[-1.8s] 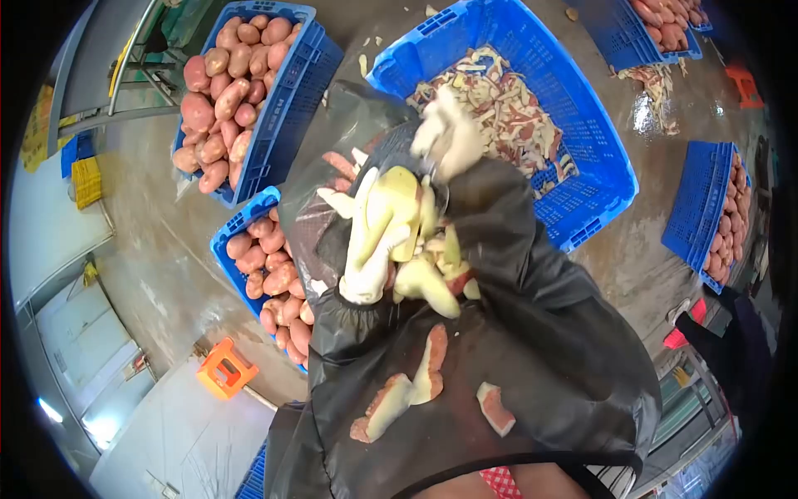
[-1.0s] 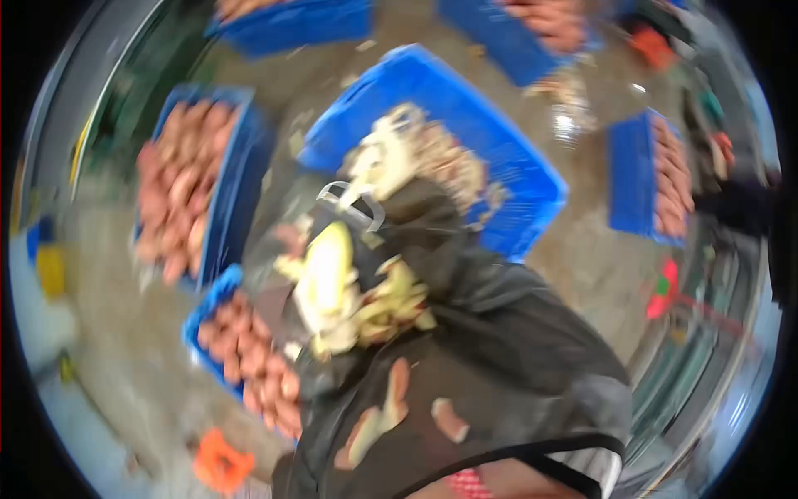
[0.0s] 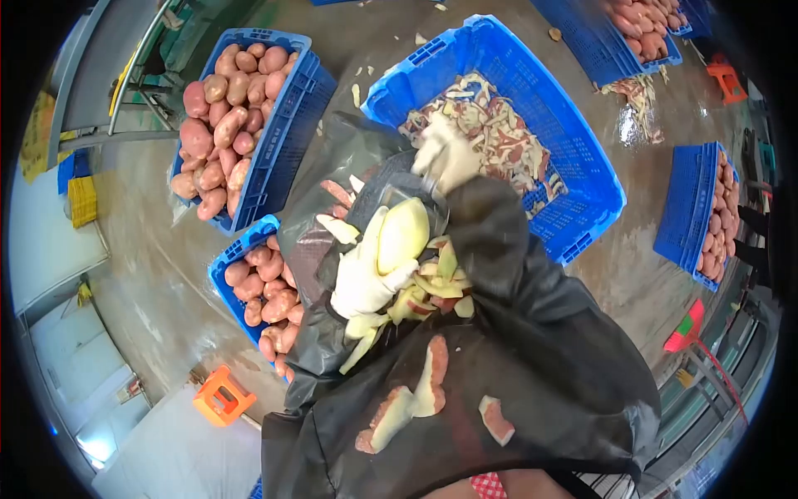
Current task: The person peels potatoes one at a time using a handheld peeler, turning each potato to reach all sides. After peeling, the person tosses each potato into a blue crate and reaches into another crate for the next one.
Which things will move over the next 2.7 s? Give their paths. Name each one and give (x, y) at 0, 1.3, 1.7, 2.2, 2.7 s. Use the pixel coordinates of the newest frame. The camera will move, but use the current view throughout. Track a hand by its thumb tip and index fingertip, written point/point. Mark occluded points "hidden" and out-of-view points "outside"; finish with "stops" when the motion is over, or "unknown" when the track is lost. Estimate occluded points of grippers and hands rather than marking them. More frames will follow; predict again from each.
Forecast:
metal Y-shaped peeler: (415, 200) (438, 198) (389, 221) (391, 232) (379, 223)
red-skinned potato: hidden hidden hidden (236, 270) (344, 244)
left hand: (415, 266)/(385, 216) (40, 200)/(54, 165) (258, 296)/(254, 287) (242, 272)/(229, 267) (344, 260)/(318, 236)
right hand: (440, 116)/(432, 134) (499, 85)/(490, 110) (397, 134)/(383, 159) (394, 126)/(374, 156) (450, 113)/(431, 160)

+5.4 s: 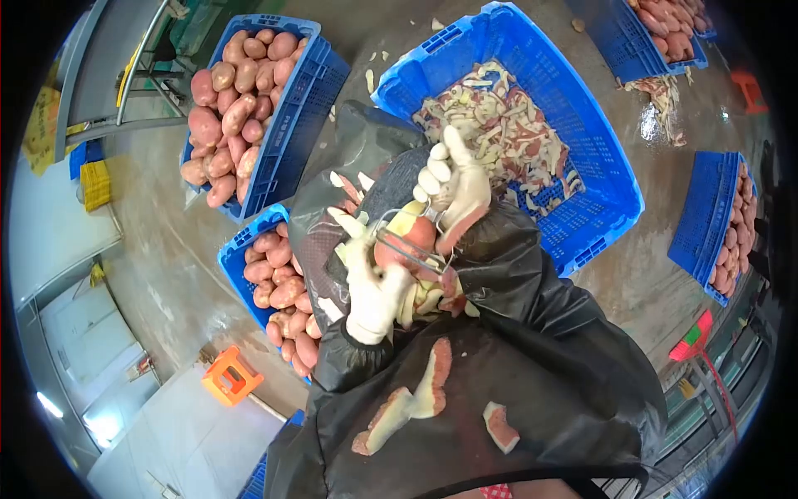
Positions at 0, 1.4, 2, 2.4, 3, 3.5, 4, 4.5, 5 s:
metal Y-shaped peeler: (413, 243) (406, 229) (421, 196) (420, 172) (438, 236) (403, 252) (424, 233) (431, 195) (416, 251)
red-skinned potato: (405, 241) (395, 230) (394, 230) (393, 240) (423, 264) (406, 261) (406, 252) (395, 252) (415, 262)
left hand: (422, 261)/(389, 218) (412, 250)/(374, 201) (357, 226)/(368, 202) (372, 244)/(380, 214) (439, 282)/(409, 246) (428, 279)/(394, 236) (426, 279)/(395, 219) (397, 278)/(384, 218) (414, 285)/(402, 222)
right hand: (455, 128)/(437, 152) (469, 108)/(453, 132) (466, 109)/(450, 131) (459, 97)/(446, 119) (481, 134)/(464, 156) (416, 138)/(400, 169) (458, 125)/(446, 148) (474, 118)/(459, 141) (457, 136)/(437, 154)

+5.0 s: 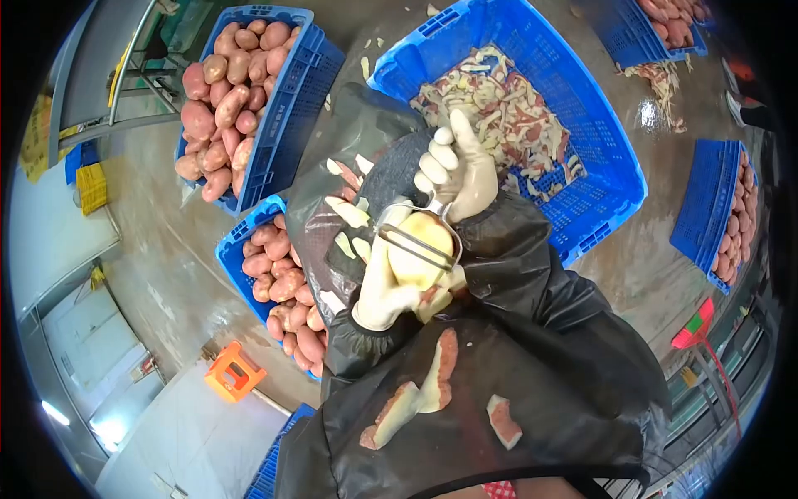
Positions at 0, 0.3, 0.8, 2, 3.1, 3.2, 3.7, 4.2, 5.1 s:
metal Y-shaped peeler: (419, 237) (433, 196) (429, 185) (428, 236) (443, 212) (399, 225) (401, 210) (381, 215) (422, 259)
red-skinned potato: hidden hidden hidden hidden hidden hidden (276, 245) (268, 259) (419, 246)
left hand: (418, 273)/(403, 207) (448, 279)/(416, 213) (407, 271)/(400, 207) (417, 261)/(418, 215) (40, 211)/(41, 192) (148, 190)/(135, 161) (263, 248)/(254, 243) (280, 261)/(260, 249) (447, 276)/(411, 214)
right hand: (459, 117)/(438, 135) (462, 107)/(448, 132) (472, 98)/(453, 118) (472, 101)/(458, 128) (463, 93)/(454, 124) (416, 105)/(401, 139) (395, 104)/(370, 135) (372, 107)/(361, 151) (496, 103)/(491, 136)

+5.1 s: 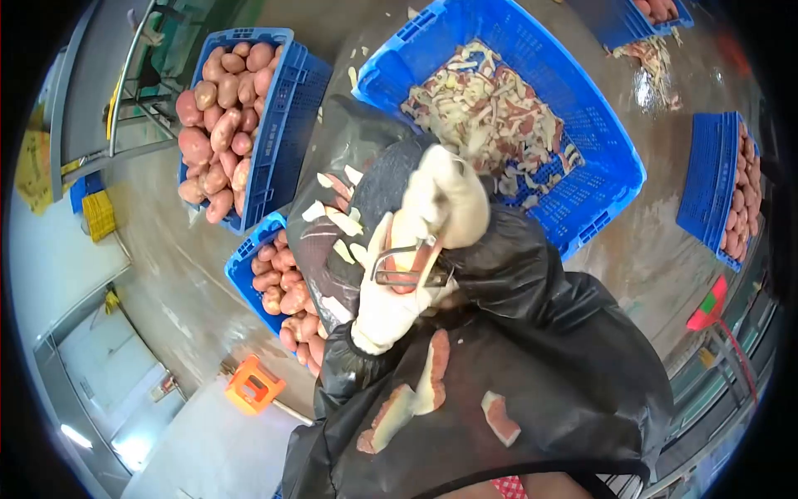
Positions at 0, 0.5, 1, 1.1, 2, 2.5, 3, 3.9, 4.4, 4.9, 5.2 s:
metal Y-shaped peeler: (410, 267) (417, 235) (421, 186) (415, 202) (396, 255) (409, 226) (408, 168) (438, 210) (429, 230) (392, 253) (399, 234)
red-skinned potato: (405, 256) (397, 243) (394, 241) (388, 247) (387, 245) (391, 242) (397, 240) (415, 264) (399, 256) (400, 263) (394, 241)
left hand: (433, 283)/(396, 225) (408, 277)/(371, 217) (367, 271)/(377, 233) (358, 269)/(383, 241) (415, 276)/(364, 219) (383, 262)/(365, 221) (376, 260)/(371, 228) (429, 272)/(399, 244) (421, 261)/(385, 237) (416, 271)/(384, 233) (413, 262)/(378, 210)
right hand: (470, 105)/(467, 140) (447, 110)/(446, 149) (461, 112)/(454, 143) (465, 112)/(462, 153) (426, 125)/(424, 158) (453, 103)/(443, 134) (443, 85)/(445, 114) (470, 120)/(462, 156) (476, 124)/(461, 159) (398, 134)/(399, 176) (432, 103)/(427, 139)

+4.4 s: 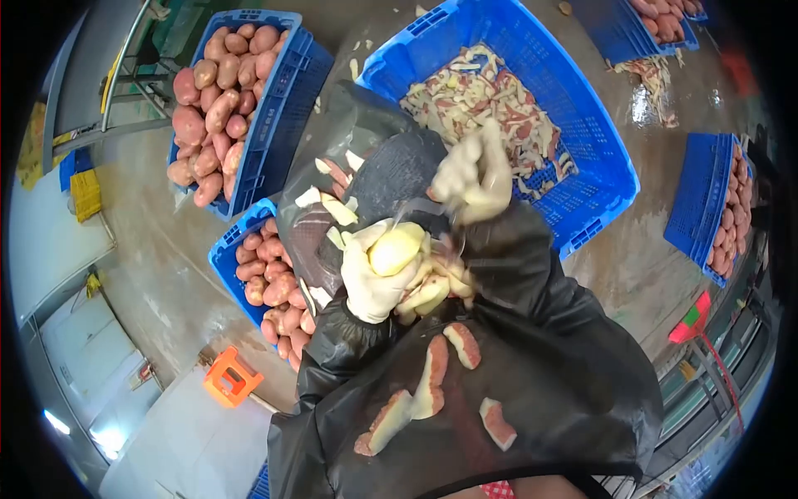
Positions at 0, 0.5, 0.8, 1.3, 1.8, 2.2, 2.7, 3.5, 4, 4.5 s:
metal Y-shaped peeler: (430, 222) (395, 242) (399, 225) (416, 161) (395, 228) (416, 173) (403, 213) (428, 169) (455, 214) (404, 202)
red-skinned potato: (397, 248) (397, 255) (394, 232) (385, 226) (401, 241) (390, 227) (391, 229) (404, 233) (413, 243) hidden
left hand: (419, 255)/(384, 227) (413, 265)/(383, 224) (413, 254)/(379, 198) (379, 239)/(366, 193) (410, 256)/(388, 214) (409, 248)/(381, 192) (394, 243)/(378, 188) (414, 255)/(397, 206) (414, 263)/(398, 225) (46, 223)/(54, 179)
right hand: (485, 120)/(469, 153) (411, 121)/(407, 163) (443, 96)/(435, 130) (453, 80)/(450, 108) (412, 106)/(410, 143) (454, 85)/(451, 122) (445, 88)/(443, 118) (461, 90)/(457, 122) (484, 103)/(485, 137) (427, 82)/(423, 126)

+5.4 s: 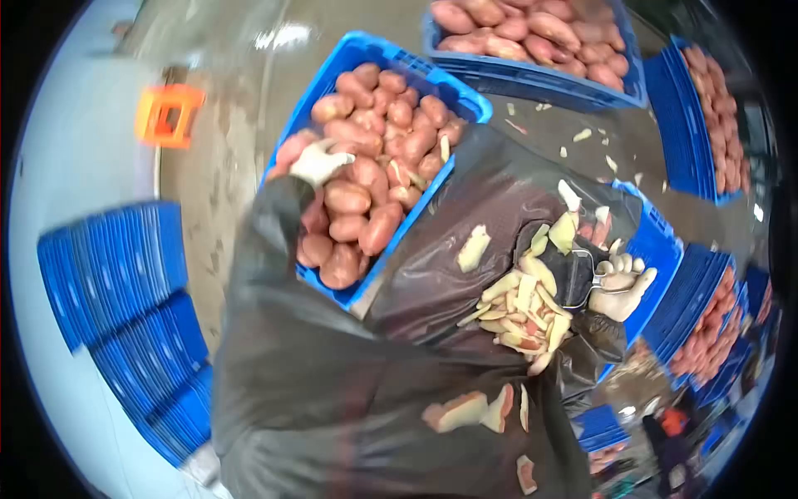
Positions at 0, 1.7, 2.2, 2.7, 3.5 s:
metal Y-shaped peeler: (576, 279) (597, 319) (607, 295) (615, 288) (605, 304)
red-skinned potato: (295, 150) (573, 296) (583, 300) (592, 304) (584, 302)
left hand: (347, 149)/(354, 142) (579, 296)/(580, 272) (578, 318)/(592, 282) (580, 327)/(609, 278) (578, 326)/(585, 305)
right hand: (656, 268)/(638, 269) (650, 295)/(642, 310) (651, 275)/(637, 278) (644, 283)/(639, 286) (656, 279)/(641, 286)

